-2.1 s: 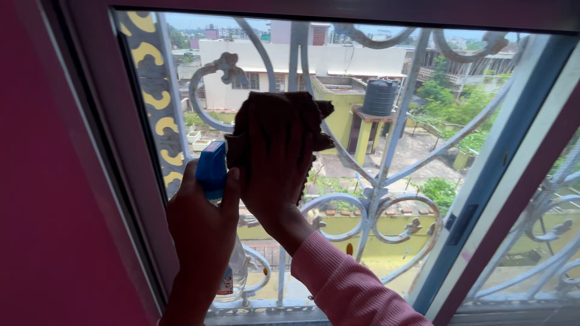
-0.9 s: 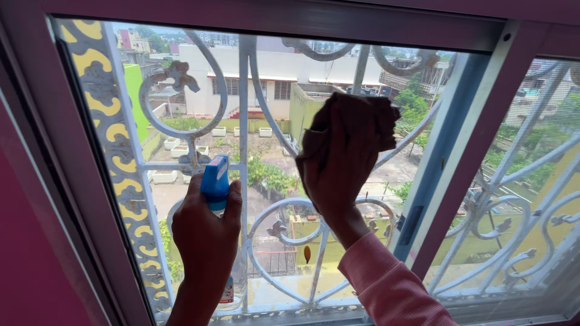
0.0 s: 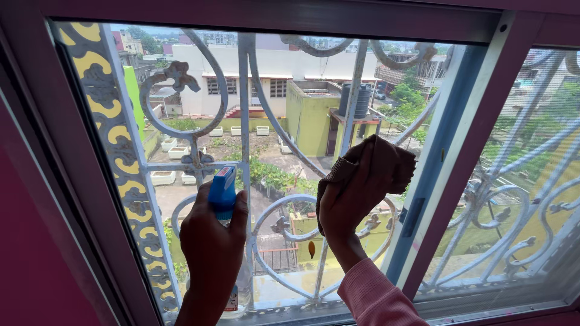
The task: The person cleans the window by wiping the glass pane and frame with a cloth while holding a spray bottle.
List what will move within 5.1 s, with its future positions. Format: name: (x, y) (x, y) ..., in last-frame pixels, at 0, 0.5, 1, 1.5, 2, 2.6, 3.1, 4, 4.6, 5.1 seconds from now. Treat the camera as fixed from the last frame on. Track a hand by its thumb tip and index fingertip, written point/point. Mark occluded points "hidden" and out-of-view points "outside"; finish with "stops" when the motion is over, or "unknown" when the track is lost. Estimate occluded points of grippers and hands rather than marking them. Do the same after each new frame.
spray bottle with blue nozzle: (227, 231) (222, 234) (228, 246) (247, 260) (249, 258) (255, 269) (245, 275) (291, 260) (301, 278) (328, 304)
brown cloth: (372, 170) (306, 151) (234, 198) (298, 186) (369, 182) (329, 221) (271, 225) (374, 174) (420, 231) (422, 251)
left hand: (245, 192)/(225, 187) (238, 194)/(215, 192) (236, 205)/(211, 201) (252, 225)/(231, 225) (255, 225)/(236, 225) (265, 236)/(246, 233) (254, 245)/(234, 240) (299, 231)/(281, 232) (309, 249)/(290, 242) (336, 281)/(316, 267)
right hand: (342, 175)/(371, 146) (270, 167)/(288, 133) (221, 227)/(215, 198) (282, 208)/(278, 185) (344, 185)/(356, 162) (300, 235)/(313, 210) (249, 245)/(246, 223) (340, 188)/(352, 163) (396, 240)/(418, 207) (386, 263)/(421, 235)

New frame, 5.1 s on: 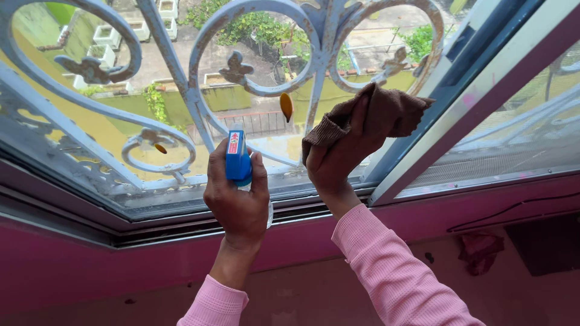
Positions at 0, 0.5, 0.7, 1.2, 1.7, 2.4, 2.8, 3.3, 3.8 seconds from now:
spray bottle with blue nozzle: (245, 178) (186, 194) (163, 196) (131, 207) (200, 199) (244, 200) (267, 190) (329, 131) (446, 65)
brown cloth: (367, 118) (272, 124) (220, 128) (173, 151) (255, 144) (323, 158) (298, 155) (407, 50) outside
left hand: (257, 154)/(232, 138) (196, 166)/(168, 157) (172, 168)/(140, 159) (136, 180)/(107, 174) (207, 173)/(183, 164) (253, 173)/(228, 163) (280, 160)/(258, 148) (351, 97)/(328, 82) (488, 31)/(464, 10)
right hand: (322, 133)/(371, 97) (224, 151)/(239, 118) (180, 158)/(182, 128) (167, 179)/(155, 164) (241, 166)/(229, 149) (300, 158)/(325, 137) (298, 148)/(300, 132) (430, 39)/(440, 3) outside

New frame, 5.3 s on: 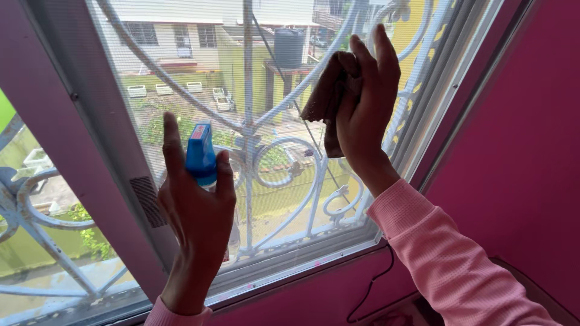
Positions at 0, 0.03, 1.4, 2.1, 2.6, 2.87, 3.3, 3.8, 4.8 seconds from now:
spray bottle with blue nozzle: (208, 186) (209, 186) (158, 208) (83, 232) outside outside (23, 265) (33, 261) (157, 224)
brown cloth: (334, 95) (339, 93) (190, 117) (168, 140) outside outside (47, 196) (41, 188) (168, 156)
sliding mesh window screen: (258, 127) (258, 127) (163, 140) (46, 157) outside outside outside outside outside
left hand: (224, 155)/(162, 114) (226, 154)/(164, 114) (160, 164)/(83, 137) (93, 184)/outside outside outside (32, 208)/outside (31, 201)/outside (165, 176)/(130, 164)
right hand: (358, 76)/(355, 40) (364, 73)/(361, 38) (177, 109)/(170, 71) (154, 123)/(132, 92) outside outside (16, 198)/outside (14, 200)/outside (161, 121)/(148, 105)

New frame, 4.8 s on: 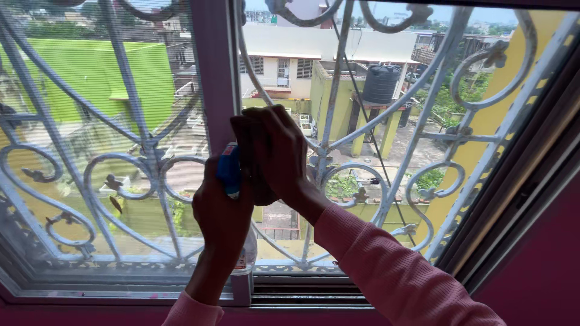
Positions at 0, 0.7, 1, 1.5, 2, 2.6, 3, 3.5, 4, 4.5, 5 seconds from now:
spray bottle with blue nozzle: (236, 204) (309, 147) (311, 152) (306, 160) (299, 129) (301, 134) (310, 130) (338, 127) (346, 129) (373, 130) (411, 135)
brown cloth: (254, 154) (355, 113) (355, 117) (367, 100) (360, 101) (365, 103) (365, 99) (364, 106) (375, 103) (409, 92) (440, 98)
left hand: (248, 169)/(228, 156) (321, 112)/(304, 102) (321, 116)/(307, 112) (314, 120)/(297, 112) (310, 83)/(291, 77) (312, 89)/(293, 86) (322, 84)/(301, 77) (360, 80)/(336, 75) (366, 81)/(345, 80) (396, 85)/(374, 82) (440, 89)/(416, 82)
right hand: (254, 128)/(248, 115) (350, 106)/(365, 80) (349, 111)/(366, 84) (356, 92)/(352, 77) (359, 101)/(352, 79) (360, 106)/(357, 84) (361, 104)/(358, 81) (351, 105)/(355, 81) (369, 103)/(365, 81) (399, 92)/(407, 75) (436, 101)/(450, 71)

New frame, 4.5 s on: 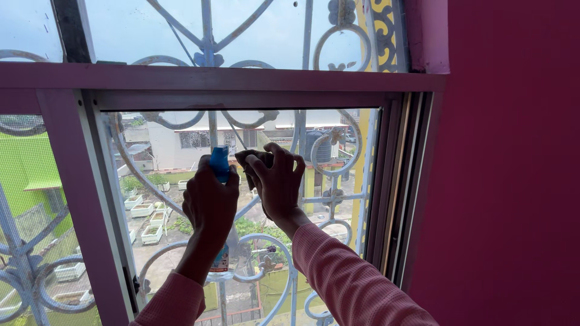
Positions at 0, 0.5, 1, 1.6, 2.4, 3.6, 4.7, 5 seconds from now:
spray bottle with blue nozzle: (220, 206) (258, 207) (263, 203) (211, 215) (144, 224) (118, 242) (142, 238) (160, 229)
brown cloth: (256, 169) (286, 172) (291, 170) (260, 173) (175, 150) (162, 169) (186, 182) (243, 150)
left hand: (234, 167)/(217, 165) (272, 167)/(257, 162) (278, 164)/(264, 160) (225, 174)/(208, 169) (159, 174)/(139, 176) (129, 188)/(106, 184) (156, 190)/(137, 184) (175, 184)/(159, 180)
right hand: (250, 170)/(250, 157) (286, 174)/(285, 152) (284, 174)/(293, 151) (251, 179)/(262, 148) (164, 159)/(170, 118) (171, 173)/(153, 145) (193, 189)/(173, 162) (243, 150)/(239, 119)

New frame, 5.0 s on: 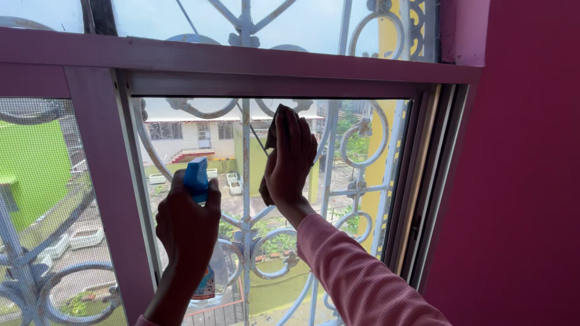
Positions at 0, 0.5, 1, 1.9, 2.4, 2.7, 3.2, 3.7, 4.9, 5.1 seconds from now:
spray bottle with blue nozzle: (200, 228) (229, 208) (283, 194) (252, 204) (224, 210) (217, 219) (191, 225) (192, 230) (150, 250) (141, 253)
brown cloth: (278, 147) (304, 160) (331, 162) (304, 142) (275, 163) (268, 143) (219, 144) (272, 144) (167, 152) (167, 193)
left hand: (213, 182)/(195, 178) (239, 162)/(220, 162) (296, 158)/(282, 151) (263, 161)/(250, 161) (234, 167)/(217, 165) (229, 173)/(210, 171) (202, 178)/(177, 178) (201, 179)/(181, 177) (161, 195)/(139, 192) (153, 196)/(123, 189)
right hand: (276, 146)/(277, 115) (305, 164)/(300, 138) (329, 165)/(328, 140) (301, 143)/(311, 113) (273, 166)/(270, 139) (263, 145)/(271, 113) (220, 149)/(211, 114) (267, 146)/(280, 113) (162, 155)/(140, 125) (147, 206)/(138, 184)

